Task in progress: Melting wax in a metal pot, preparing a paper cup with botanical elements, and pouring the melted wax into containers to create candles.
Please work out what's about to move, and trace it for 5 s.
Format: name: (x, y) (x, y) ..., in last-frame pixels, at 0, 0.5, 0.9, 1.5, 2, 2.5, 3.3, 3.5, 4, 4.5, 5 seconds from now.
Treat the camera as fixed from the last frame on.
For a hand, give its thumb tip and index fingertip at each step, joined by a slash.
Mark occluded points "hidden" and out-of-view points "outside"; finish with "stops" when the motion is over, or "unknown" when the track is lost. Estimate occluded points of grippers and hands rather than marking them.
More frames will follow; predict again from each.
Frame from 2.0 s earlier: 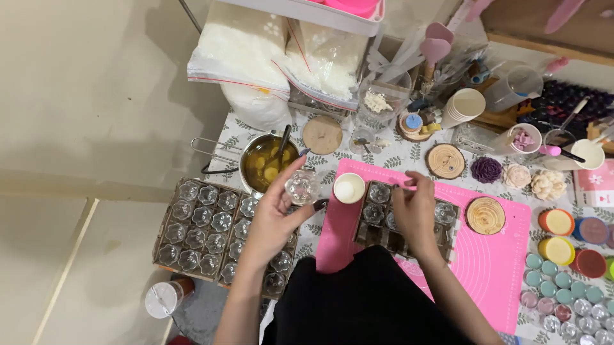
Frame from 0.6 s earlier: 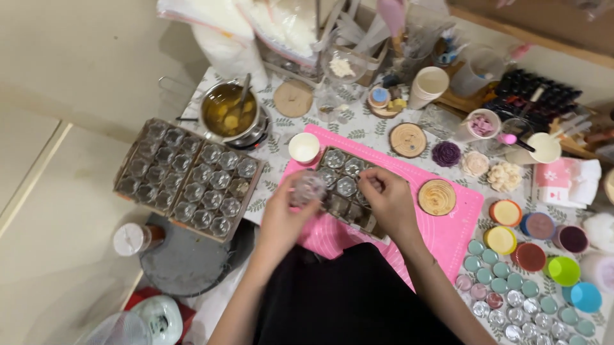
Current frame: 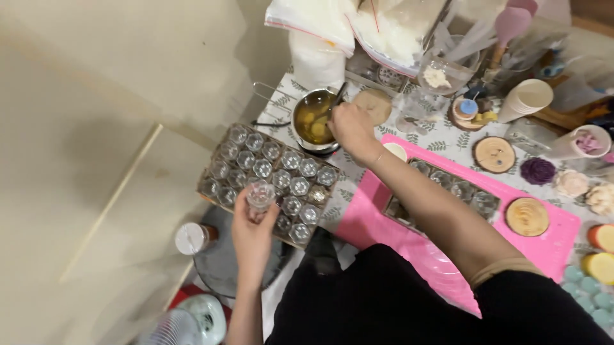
small faceted glass cup: (260, 196) (287, 180) (361, 190) (394, 198) (413, 194) stops
small cardboard divider tray: (445, 197) (445, 197) (445, 197) (428, 196) (427, 198) (450, 186) (456, 182) stops
white paper cup: (394, 153) (394, 153) (394, 153) (394, 153) (394, 153) (394, 153) (382, 152) (382, 148) (461, 198) (485, 218) (455, 224)
metal stirring spoon: (335, 102) (321, 96) stops
left hand: (275, 204)/(258, 185) (295, 195)/(292, 167) (363, 207)/(363, 177) (398, 214)/(398, 183) (374, 187)/(375, 185) (413, 178)/(410, 177) (403, 170)/(361, 146) (397, 156)/(371, 136) (474, 222)/(465, 170) (508, 263)/(503, 178) (477, 257)/(484, 211)
right hand: (332, 119)/(333, 118) (329, 129)/(332, 124) (416, 221)/(419, 220) (467, 231)/(473, 227) (466, 232)/(471, 221) (490, 217)/(489, 212) (510, 216)/(519, 203) (503, 221)/(502, 211) (449, 222)/(476, 164) (453, 239)/(455, 199) (443, 255)/(442, 224)

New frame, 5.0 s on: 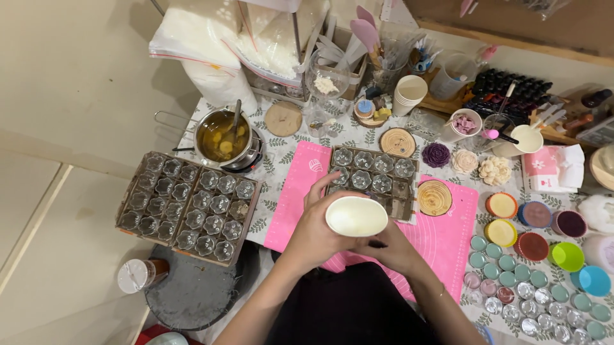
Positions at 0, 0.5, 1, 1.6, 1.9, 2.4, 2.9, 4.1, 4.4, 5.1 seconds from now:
white paper cup: (356, 217) (282, 204) (175, 202) (134, 178) (134, 173) (131, 168) (130, 169) (132, 169) (133, 158) hidden
metal stirring spoon: (235, 122) (235, 122) (241, 124) (219, 128) (212, 117) (220, 135) (225, 127) (218, 139) (225, 136) (226, 140)
left hand: (365, 244)/(362, 200) (298, 222)/(272, 189) (199, 213)/(167, 192) (162, 191)/(135, 169) (162, 188)/(136, 165) (160, 183)/(134, 160) (160, 185)/(136, 162) (165, 186)/(142, 163) (165, 181)/(143, 148) (296, 212)/(287, 188)
right hand: (355, 248)/(353, 219) (327, 212)/(321, 189) (242, 104)/(244, 94) (217, 120)/(218, 118) (220, 120)/(215, 113) (228, 133)/(225, 128) (230, 134)/(224, 125) (217, 139)/(214, 134) (230, 141)/(227, 134) (235, 149)/(228, 137)

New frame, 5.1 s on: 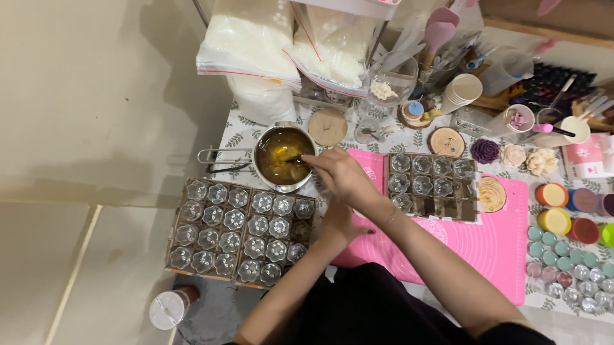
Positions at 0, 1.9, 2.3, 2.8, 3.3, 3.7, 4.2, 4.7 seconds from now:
metal stirring spoon: (296, 159) (290, 143) (292, 158) (281, 158) (284, 151) (279, 165) (266, 160) (276, 152)
left hand: (369, 228)/(353, 202) outside (250, 268)/(249, 267) (238, 174)/(227, 146) (250, 208)/(242, 204) (261, 207)/(264, 207) (262, 211)/(264, 215) (263, 210)/(264, 215)
right hand: (316, 171)/(306, 158) (309, 148)/(299, 142) (310, 165)/(299, 157) (299, 167)/(292, 158) (301, 163)/(297, 152) (292, 173)/(289, 164) (279, 173)/(275, 163) (291, 172)/(287, 159)

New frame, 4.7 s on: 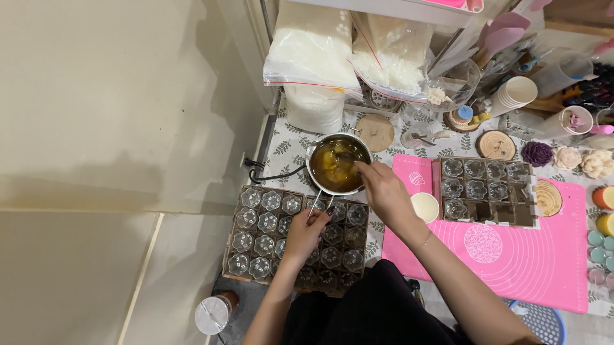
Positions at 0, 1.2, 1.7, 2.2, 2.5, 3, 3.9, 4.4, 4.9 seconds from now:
metal stirring spoon: (348, 158) (349, 173) (335, 164) (349, 157) (331, 168) (348, 161) (338, 158) (351, 157) (356, 164)
right hand: (364, 177)/(360, 164) (361, 184)/(357, 173) (351, 179)/(345, 166) (363, 172)/(358, 159) (345, 177)/(338, 166) (361, 173)/(357, 161) (357, 166)/(351, 157) (367, 167)/(361, 157) (370, 169)/(365, 160)

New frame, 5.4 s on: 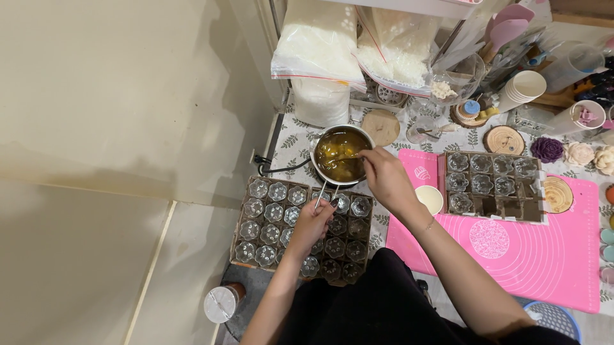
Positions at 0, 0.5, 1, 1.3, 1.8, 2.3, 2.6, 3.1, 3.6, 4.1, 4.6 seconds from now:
metal stirring spoon: (348, 158) (346, 152) (351, 148) (344, 161) (344, 146) (362, 153) (343, 151) (358, 155) (350, 163) (361, 147) (360, 148)
right hand: (366, 161)/(361, 154) (364, 154)/(358, 148) (367, 157)/(362, 148) (358, 169)/(351, 158) (361, 157)/(356, 147) (375, 162)/(371, 152) (361, 162)/(354, 150) (373, 163)/(367, 152) (364, 168)/(358, 159) (383, 167)/(375, 153) (377, 163)/(372, 149)

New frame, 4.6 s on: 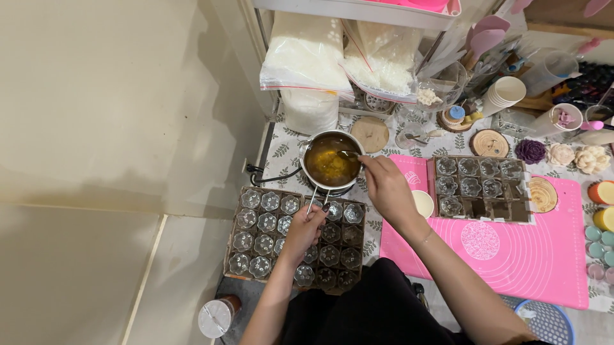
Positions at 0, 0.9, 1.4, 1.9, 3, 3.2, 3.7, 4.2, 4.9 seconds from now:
metal stirring spoon: (351, 155) (338, 161) (349, 159) (354, 152) (345, 147) (350, 142) stops
right hand: (368, 171)/(363, 157) (356, 175)/(349, 162) (366, 170)/(360, 158) (366, 167)/(362, 156) (366, 162)/(357, 149) (378, 163)/(367, 149) (379, 164)/(370, 149) stops

